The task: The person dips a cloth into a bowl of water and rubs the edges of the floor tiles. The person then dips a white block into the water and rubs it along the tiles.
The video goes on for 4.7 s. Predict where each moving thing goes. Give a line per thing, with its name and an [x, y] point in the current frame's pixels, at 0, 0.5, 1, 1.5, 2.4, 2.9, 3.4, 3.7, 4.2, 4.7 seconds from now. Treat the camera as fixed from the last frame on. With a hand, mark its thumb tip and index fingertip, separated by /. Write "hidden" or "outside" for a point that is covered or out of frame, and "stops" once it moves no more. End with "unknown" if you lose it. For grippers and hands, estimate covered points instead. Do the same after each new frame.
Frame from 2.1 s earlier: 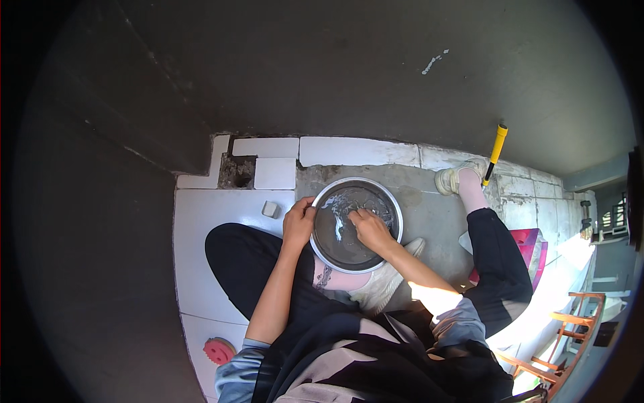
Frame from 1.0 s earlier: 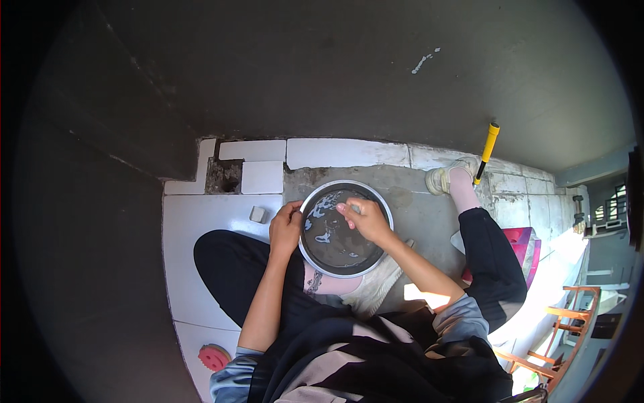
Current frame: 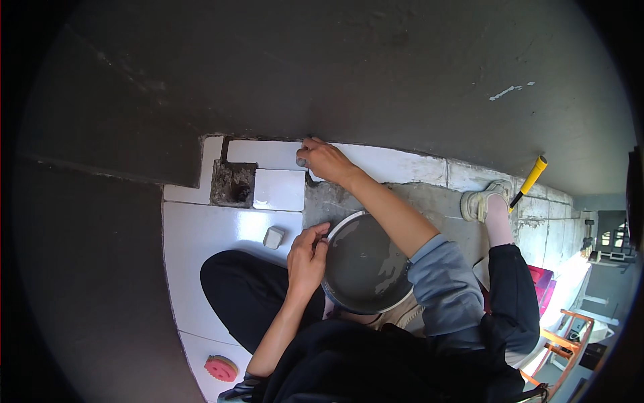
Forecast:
grey cloth: [302, 160] [312, 169] [325, 176] [336, 175] [366, 177] [388, 178] [411, 176] [393, 178] [424, 175] [433, 179]
right hand: [310, 164]/[301, 161] [325, 172]/[312, 173] [332, 176]/[322, 183] [347, 178]/[335, 182] [372, 181]/[362, 183] [396, 180]/[385, 183] [415, 179]/[407, 179] [398, 180]/[388, 181] [426, 178]/[419, 177] [436, 183]/[427, 180]

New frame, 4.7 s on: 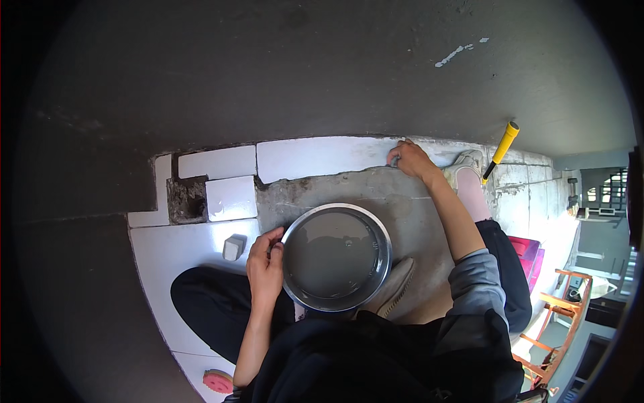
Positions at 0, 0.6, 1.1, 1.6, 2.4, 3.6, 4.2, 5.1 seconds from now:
grey cloth: [394, 160] [406, 161] [410, 162] [416, 164] [419, 162] [428, 156] [336, 235] hidden
right hand: [399, 163]/[388, 162] [410, 166]/[400, 165] [416, 166]/[406, 165] [421, 163]/[414, 164] [424, 162]/[422, 161] [429, 156]/[422, 152] [344, 241]/[340, 229] [324, 251]/[328, 246]

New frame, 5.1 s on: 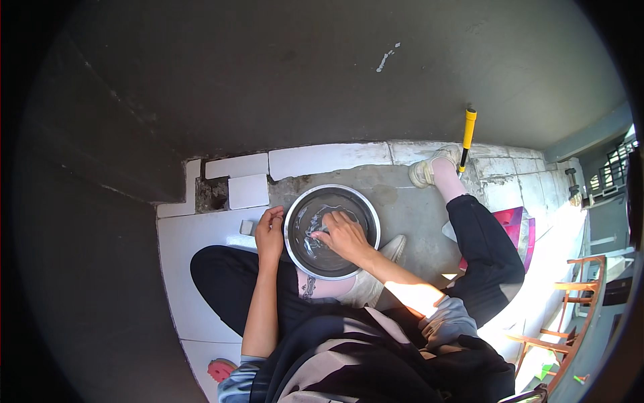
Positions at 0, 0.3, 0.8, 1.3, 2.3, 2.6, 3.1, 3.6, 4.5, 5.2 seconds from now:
grey cloth: hidden hidden hidden hidden hidden hidden hidden [326, 222] [343, 214] [338, 213]
left hand: [277, 218]/[281, 209] [277, 217]/[281, 208] [278, 216]/[282, 208] [278, 216]/[283, 209] [278, 217]/[282, 209] [278, 217]/[283, 209] [279, 216]/[283, 208] [279, 216]/[283, 208] [280, 215]/[283, 207] [312, 213]/[311, 201]
right hand: [324, 230]/[328, 226] [328, 234]/[328, 230] [323, 232]/[329, 227] [325, 221]/[332, 223] [325, 229]/[326, 224] [326, 231]/[325, 226] [321, 226]/[329, 222] [323, 221]/[331, 221] [344, 198]/[328, 203] [328, 212]/[339, 200]

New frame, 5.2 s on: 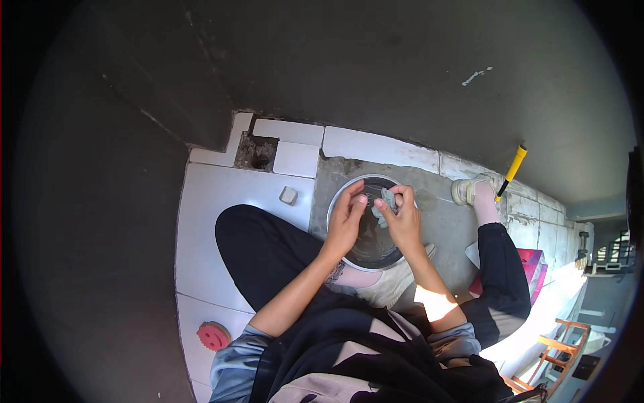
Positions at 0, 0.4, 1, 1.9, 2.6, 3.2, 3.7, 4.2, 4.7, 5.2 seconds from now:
grey cloth: [384, 206] [321, 180] [241, 140] [278, 166] [291, 215] [250, 165] [259, 192] [280, 175] [307, 169] [283, 148]
white sponge block: [289, 195] [289, 195] [307, 182] [409, 208] [415, 217] [420, 215] [417, 215] [414, 220] [412, 220] [401, 222]
left hand: [363, 199]/[363, 186] [311, 164]/[318, 158] [230, 130]/[235, 124] [276, 155]/[287, 153] [286, 214]/[293, 210] [253, 169]/[247, 164] [259, 193]/[254, 183] [283, 175]/[280, 164] [309, 172]/[307, 163] [281, 145]/[278, 141]
right hand: [377, 202]/[388, 194] [350, 185]/[352, 179] [315, 179]/[319, 173] [425, 208]/[418, 205] [429, 216]/[423, 212] [434, 213]/[428, 208] [431, 214]/[425, 208] [430, 217]/[421, 204] [427, 216]/[417, 205] unknown

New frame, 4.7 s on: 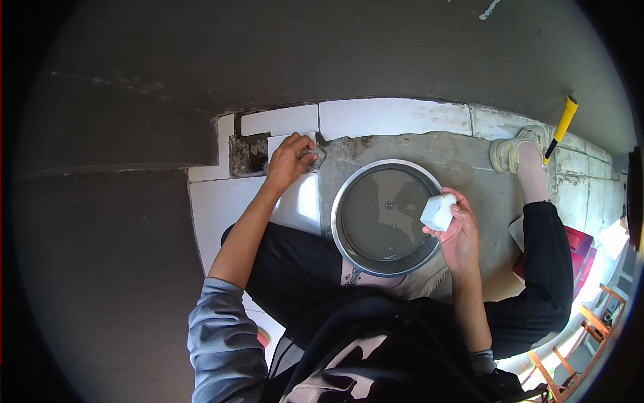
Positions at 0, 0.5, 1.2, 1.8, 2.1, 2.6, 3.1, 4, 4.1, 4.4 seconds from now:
grey cloth: [311, 156] [280, 138] [265, 146] [268, 135] [270, 136] [269, 138] [270, 137] [267, 119] stops
white sponge block: [438, 213] [425, 214] [408, 217] [399, 216] [399, 214] [408, 209] [394, 216] [372, 123] stops
left hand: [314, 160]/[310, 150] [277, 136]/[272, 133] [255, 139]/[255, 138] [259, 130]/[266, 124] [259, 130]/[266, 124] [259, 131]/[265, 126] [259, 132]/[265, 125] [257, 116]/[265, 108] stops

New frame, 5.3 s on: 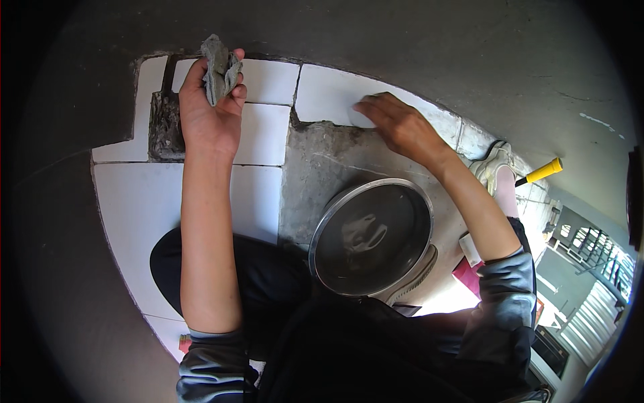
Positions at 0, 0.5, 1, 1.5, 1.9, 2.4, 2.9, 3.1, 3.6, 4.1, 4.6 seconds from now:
white sponge block: [362, 111] [335, 113] [339, 109] [333, 109] [310, 99] [307, 105] [313, 107] [329, 106] [335, 108] [309, 108] [305, 109]
left hand: [199, 65]/[222, 51] [200, 67]/[222, 54] [206, 65]/[217, 56] [201, 64]/[223, 51] [200, 66]/[221, 54] [202, 65]/[224, 51] [209, 60]/[222, 54] [206, 62]/[219, 55] [211, 58]/[223, 51] [206, 63]/[223, 54] [206, 63]/[219, 56]
right hand: [379, 125]/[357, 108] [364, 122]/[339, 109] [363, 120]/[338, 103] [354, 118]/[329, 101] [333, 117]/[314, 95] [331, 112]/[311, 96] [344, 118]/[318, 97] [352, 117]/[327, 98] [355, 119]/[328, 100] [339, 119]/[309, 103] [338, 117]/[308, 103]

